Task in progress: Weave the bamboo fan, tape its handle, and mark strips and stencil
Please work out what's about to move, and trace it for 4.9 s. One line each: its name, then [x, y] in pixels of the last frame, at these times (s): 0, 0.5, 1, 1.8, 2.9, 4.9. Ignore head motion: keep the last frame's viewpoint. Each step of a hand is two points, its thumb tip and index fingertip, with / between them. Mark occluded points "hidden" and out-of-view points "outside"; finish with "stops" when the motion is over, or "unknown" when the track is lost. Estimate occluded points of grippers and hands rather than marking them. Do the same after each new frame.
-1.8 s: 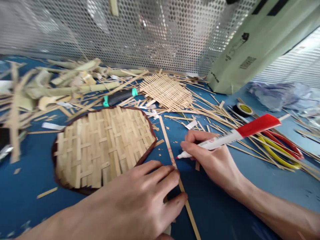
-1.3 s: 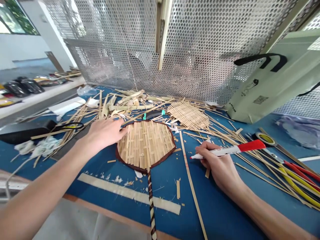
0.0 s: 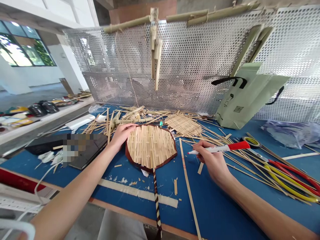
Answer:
red and white marker: [219, 149] [222, 148] [229, 147] [239, 144] [226, 146] [208, 152]
long bamboo strip with red marks: [187, 183] [187, 183] [187, 183] [194, 180] [132, 113] hidden
left hand: [137, 126]/[138, 126] [138, 127]/[138, 127] [146, 129]/[147, 122] outside [134, 119]/[138, 116] unknown
right hand: [191, 144]/[198, 153] [194, 142]/[200, 151] [200, 140]/[206, 149] [208, 134]/[217, 144] [196, 139]/[204, 148] [203, 142]/[199, 143]

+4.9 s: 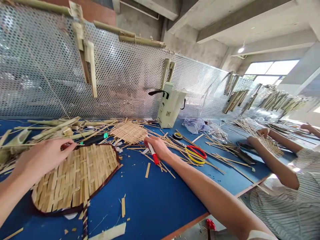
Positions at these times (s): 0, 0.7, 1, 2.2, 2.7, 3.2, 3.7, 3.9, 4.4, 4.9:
red and white marker: [153, 153] [165, 140] [165, 141] [149, 174] [158, 154] [151, 156] [153, 157] [153, 157] [153, 157] [156, 152]
short bamboo strip: [148, 170] [148, 170] [148, 170] [131, 178] [135, 178] [130, 182] [129, 181] [129, 181] [129, 181] [133, 178]
right hand: [148, 145]/[145, 146] [160, 138]/[161, 135] [163, 137]/[162, 137] [138, 168]/[139, 166] [138, 146]/[137, 153] [126, 167]/[134, 172] [129, 169]/[136, 175] [128, 169]/[136, 175] [129, 169]/[137, 174] [133, 163]/[141, 168]

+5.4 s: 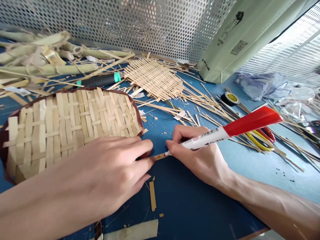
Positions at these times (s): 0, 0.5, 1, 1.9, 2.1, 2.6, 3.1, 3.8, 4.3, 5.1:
red and white marker: [222, 133] [221, 133] [241, 143] [218, 141] [219, 141] [225, 131] [222, 133] [223, 137] [221, 136] [224, 137]
right hand: [167, 142]/[181, 154] [169, 141]/[182, 153] [167, 142]/[183, 156] [161, 149]/[177, 160] [161, 149]/[177, 160] [169, 142]/[186, 153] [168, 144]/[184, 155] [165, 143]/[178, 156] [163, 144]/[177, 156] [166, 143]/[181, 156]

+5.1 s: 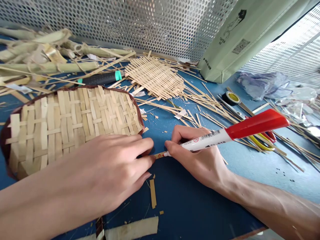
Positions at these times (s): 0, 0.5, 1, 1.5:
red and white marker: [225, 135] [222, 135] [222, 134] [229, 127]
right hand: [166, 142]/[182, 155] [165, 144]/[180, 155] [166, 143]/[182, 155] [168, 134]/[187, 148]

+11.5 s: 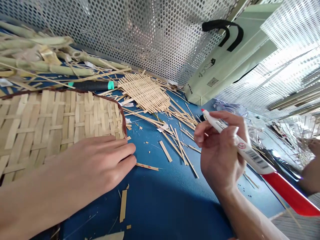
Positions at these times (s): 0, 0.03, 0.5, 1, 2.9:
red and white marker: [258, 163] [254, 163] [185, 164] [179, 166] [182, 167]
left hand: [123, 157]/[127, 168] [123, 158]/[127, 168] [124, 151]/[126, 153] [123, 149]/[127, 152] unknown
right hand: [231, 120]/[212, 116] [220, 120]/[204, 118] [167, 151]/[166, 145] [172, 151]/[161, 149] [161, 143]/[161, 137]

